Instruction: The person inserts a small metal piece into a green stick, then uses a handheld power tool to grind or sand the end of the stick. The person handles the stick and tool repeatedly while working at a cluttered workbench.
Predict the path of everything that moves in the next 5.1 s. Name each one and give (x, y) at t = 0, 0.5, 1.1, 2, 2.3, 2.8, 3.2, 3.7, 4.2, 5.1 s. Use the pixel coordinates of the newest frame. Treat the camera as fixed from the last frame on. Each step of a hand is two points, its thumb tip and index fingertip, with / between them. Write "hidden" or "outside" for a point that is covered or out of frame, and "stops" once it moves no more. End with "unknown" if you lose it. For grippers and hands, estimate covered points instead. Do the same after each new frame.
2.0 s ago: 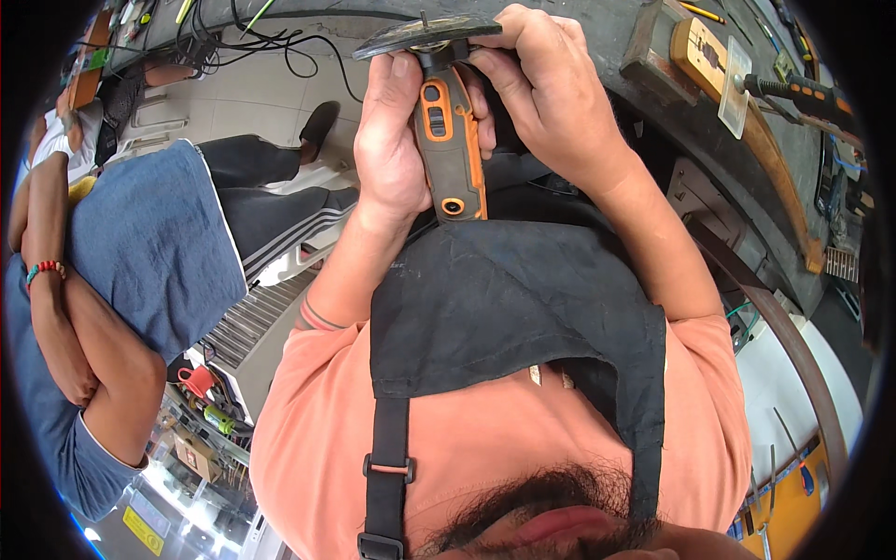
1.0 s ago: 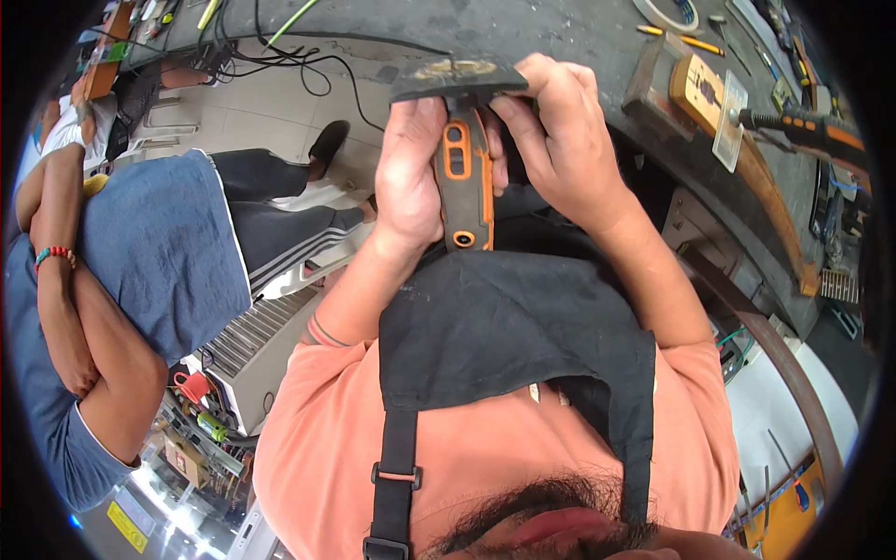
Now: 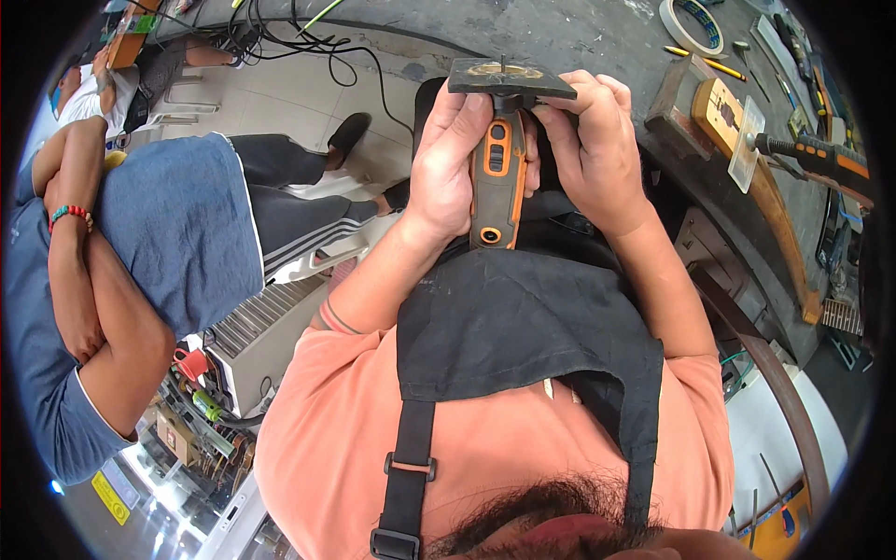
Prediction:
orange and grey rotary tool with router base: (497, 161) (499, 162) (502, 163) (507, 168) (502, 160) (502, 166) (518, 156) (484, 83) hidden hidden
left hand: (463, 90)/(522, 95) (463, 87)/(523, 88) (460, 91)/(524, 90) (466, 90)/(528, 108) (465, 85)/(520, 105) (469, 94)/(515, 105) (517, 142)/(524, 109) (462, 106)/(521, 49) (637, 80)/(667, 62) unknown
right hand: (546, 109)/(552, 101) (546, 110)/(552, 97) (549, 99)/(552, 111) (555, 99)/(549, 121) (550, 95)/(549, 107) (546, 94)/(535, 126) (571, 86)/(565, 121) (635, 153)/(671, 91) unknown

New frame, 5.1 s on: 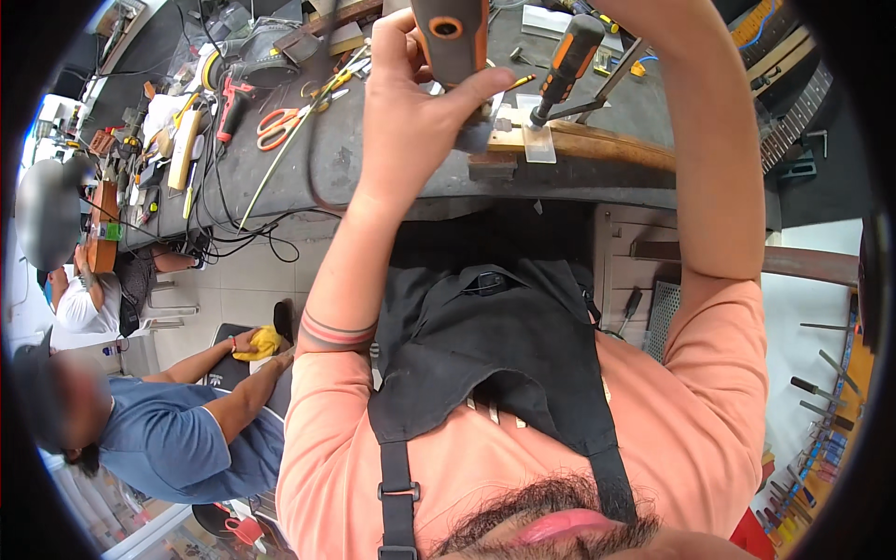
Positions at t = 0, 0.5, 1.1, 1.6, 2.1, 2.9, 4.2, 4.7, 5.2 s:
orange and grey rotary tool with router base: (454, 39) (506, 22) (521, 56) (517, 78) (514, 96) (509, 120) (527, 67) (526, 67) (528, 49)
left hand: (516, 76)/(457, 20) (566, 298)/(525, 144) (508, 168)/(491, 52) (530, 154)/(518, 73) (532, 159)/(518, 64) (526, 156)/(521, 53) (525, 153)/(510, 43) (524, 155)/(511, 44) (524, 160)/(495, 46)

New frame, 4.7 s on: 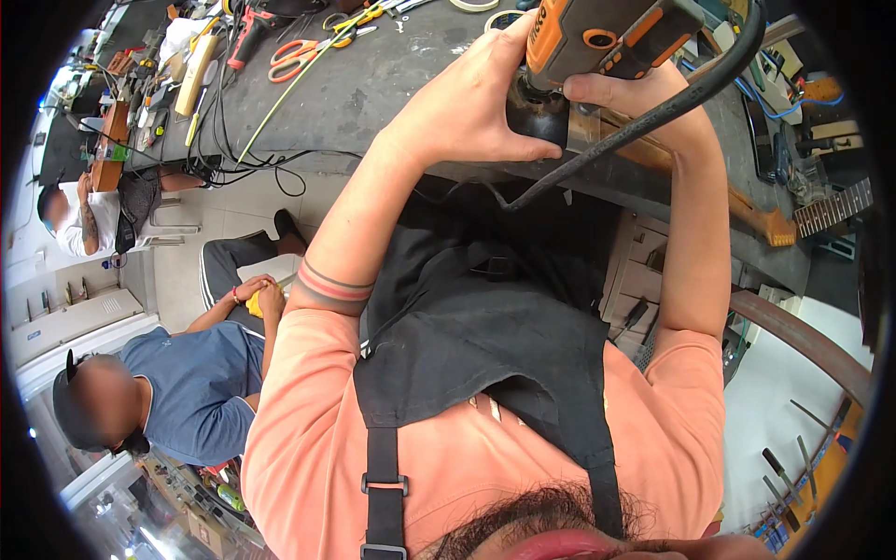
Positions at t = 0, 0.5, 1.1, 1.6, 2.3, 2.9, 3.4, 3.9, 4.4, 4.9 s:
orange and grey rotary tool with router base: (578, 39) (583, 18) outside (364, 27) (393, 33) (397, 42) (396, 43) (384, 34) stops
yellow pencil: hidden hidden (548, 62) (548, 62) (548, 62) (548, 62) (548, 62) (548, 62) (548, 62) (627, 37)
left hand: (554, 141)/(565, 8) (553, 145)/(544, 6) (472, 125)/outside (424, 122)/(362, 42) (420, 125)/(380, 46) (421, 125)/(382, 47) (418, 125)/(382, 51) (344, 104)/(331, 77) (333, 88)/(324, 80) (329, 89)/(320, 82)
right hand: (573, 86)/(570, 56) (581, 89)/(574, 43) (650, 70)/(663, 7) (555, 224)/(546, 241) (468, 211)/(455, 203) (465, 186)/(455, 179) (463, 182)/(455, 174) (570, 276)/(559, 265) (635, 64)/(617, 46) (706, 69)/(711, 67)

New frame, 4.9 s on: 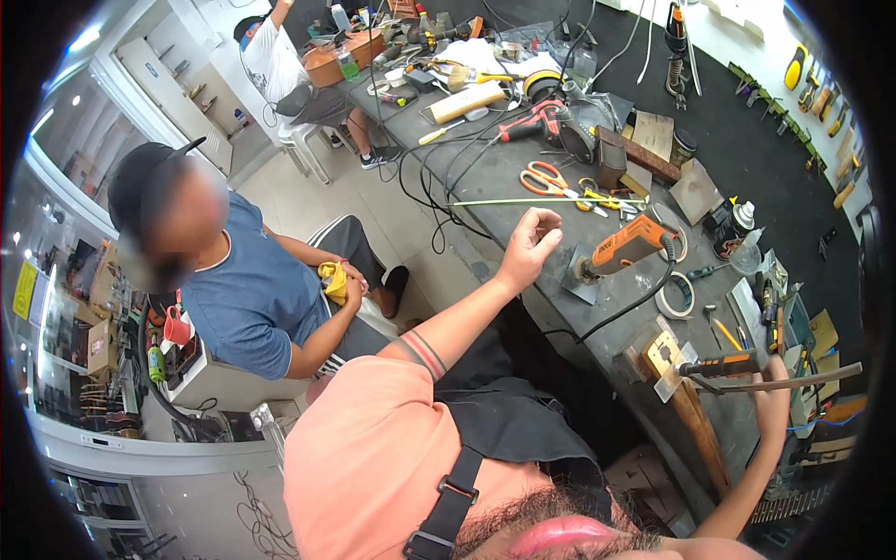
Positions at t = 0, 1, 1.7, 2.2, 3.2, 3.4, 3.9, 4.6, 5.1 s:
orange and grey rotary tool with router base: (624, 245) (624, 245) (624, 245) (624, 245) (624, 245) (630, 245) (622, 236) (663, 229) (706, 297)
yellow pencil: (728, 335) (440, 154) (331, 82) (322, 80) hidden hidden hidden hidden hidden
left hand: (558, 233)/(556, 222) (432, 167)/(442, 155) (332, 95)/(339, 93) (325, 94)/(330, 92) (529, 208)/(534, 174) (582, 302)/(605, 237) (583, 300)/(605, 232) (629, 327)/(656, 245) (650, 367)/(696, 293)
right hand: (759, 375)/(763, 375) (571, 395)/(582, 368) (580, 371)/(585, 360) (583, 365)/(586, 358) (577, 364)/(583, 356) (571, 370)/(576, 362) (568, 390)/(573, 379) (791, 422)/(815, 340) (791, 325)/(780, 275)

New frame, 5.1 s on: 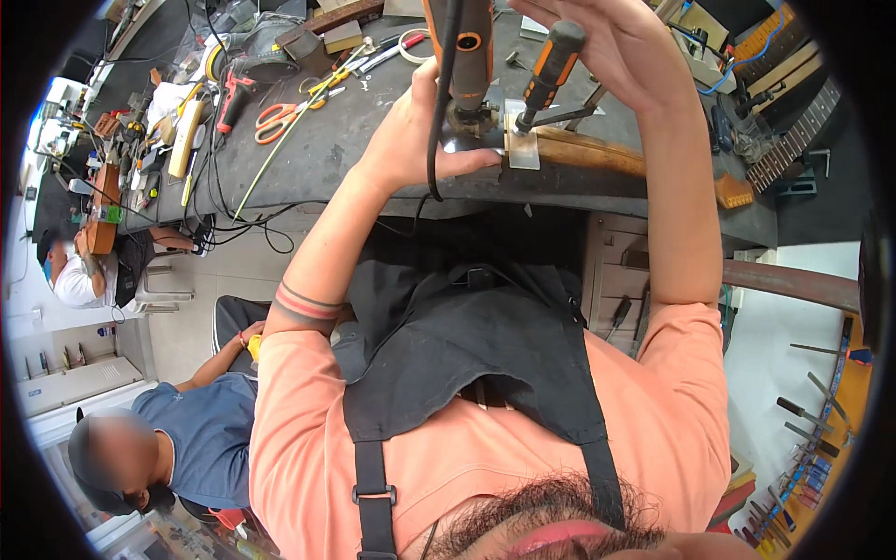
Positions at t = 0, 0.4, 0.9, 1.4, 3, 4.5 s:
orange and grey rotary tool with router base: (465, 49) (486, 55) (501, 63) (500, 66) (489, 76) (486, 85)
left hand: (490, 157)/(455, 57) (498, 166)/(470, 59) (497, 167)/(471, 63) (495, 168)/(489, 87) stops
right hand: outside (539, 42)/outside (512, 69)/(485, 47) (512, 73)/(488, 50) (502, 121)/(490, 83) (495, 116)/(481, 69)

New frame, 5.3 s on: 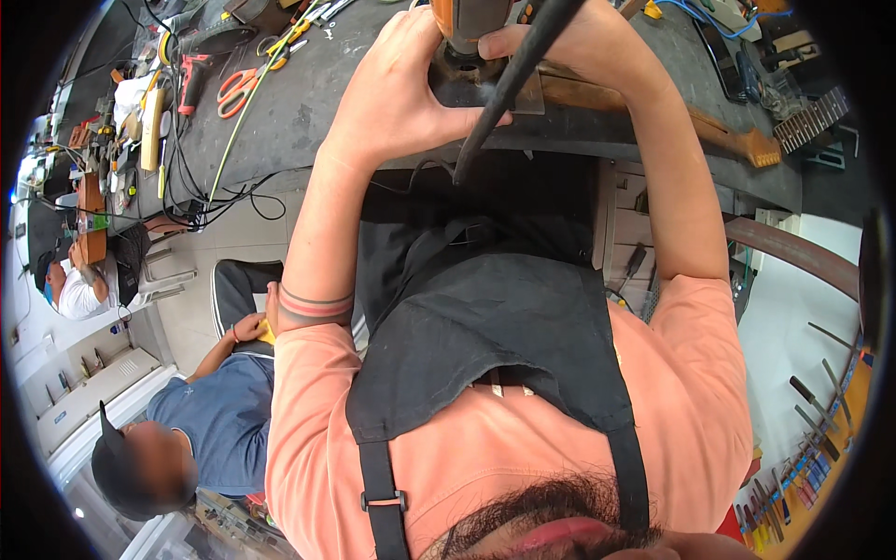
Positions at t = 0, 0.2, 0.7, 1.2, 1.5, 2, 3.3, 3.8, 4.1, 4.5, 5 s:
orange and grey rotary tool with router base: (472, 20) (471, 15) (471, 19) (474, 16) (472, 19) (469, 28) (465, 95) hidden hidden hidden hidden
left hand: (500, 111)/(491, 5) (501, 109)/(488, 6) (496, 114)/(474, 23) (491, 111)/(471, 27) (489, 114)/(469, 26) (498, 114)/(481, 25) (499, 116)/(487, 22) (503, 119)/(492, 26) stops
right hand: (478, 56)/outside (476, 48)/outside (485, 42)/outside (490, 47)/(494, 5) (486, 47)/outside (486, 43)/outside (496, 39)/outside (501, 29)/outside (497, 27)/outside (483, 29)/outside (487, 28)/outside

